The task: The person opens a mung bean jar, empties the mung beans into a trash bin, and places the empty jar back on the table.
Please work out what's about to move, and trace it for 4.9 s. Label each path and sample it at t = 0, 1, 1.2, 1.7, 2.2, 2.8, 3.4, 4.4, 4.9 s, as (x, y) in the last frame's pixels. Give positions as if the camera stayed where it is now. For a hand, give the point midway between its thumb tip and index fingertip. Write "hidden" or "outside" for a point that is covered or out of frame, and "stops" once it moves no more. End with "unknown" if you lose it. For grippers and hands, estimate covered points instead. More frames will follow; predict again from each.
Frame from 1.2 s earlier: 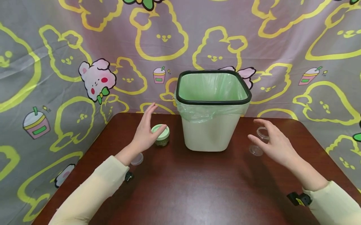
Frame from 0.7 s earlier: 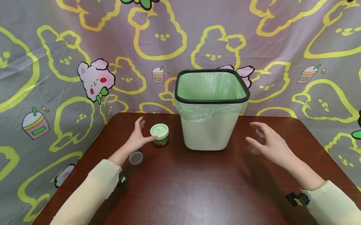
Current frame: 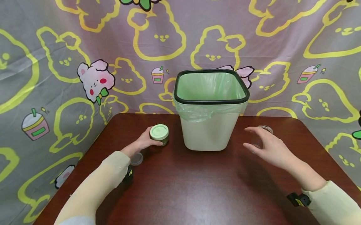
clear jar of mung beans: (160, 138) (159, 136) (156, 132) (152, 133) (154, 133) (158, 134) (174, 133) (189, 133) (192, 133)
light green jar lid: (159, 131) (159, 128) (156, 124) (154, 124) (156, 123) (162, 123) (179, 124) (197, 127) (201, 127)
left hand: (158, 135) (159, 132) (155, 128) (153, 129) (156, 128) (161, 129) (176, 132) (192, 134) (195, 133)
right hand: (245, 138) (241, 145) (241, 144) (244, 142) (235, 135) (226, 128) (218, 120) (202, 124) (200, 126)

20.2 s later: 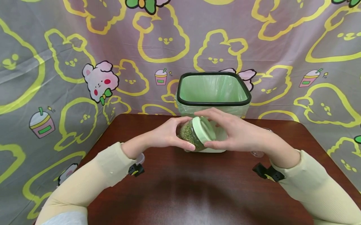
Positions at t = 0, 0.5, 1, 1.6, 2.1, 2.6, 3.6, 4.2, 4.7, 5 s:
right hand: (199, 131) (199, 123) (199, 127) stops

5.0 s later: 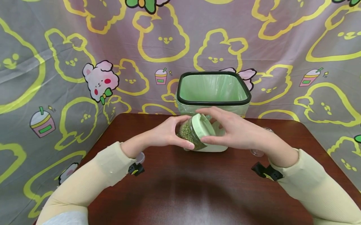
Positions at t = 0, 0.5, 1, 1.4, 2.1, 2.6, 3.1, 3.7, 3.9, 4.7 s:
light green jar lid: (204, 128) (204, 129) (204, 128) (204, 128) (203, 128) (204, 129) (206, 126) (224, 126) (233, 132) (239, 158)
left hand: (195, 134) (196, 135) (195, 134) (196, 134) (196, 135) (195, 135) (194, 134) (191, 133) (188, 133) (187, 133)
right hand: (198, 127) (199, 128) (198, 125) (198, 127) (198, 124) (197, 127) (200, 125) (219, 125) (227, 130) (233, 159)

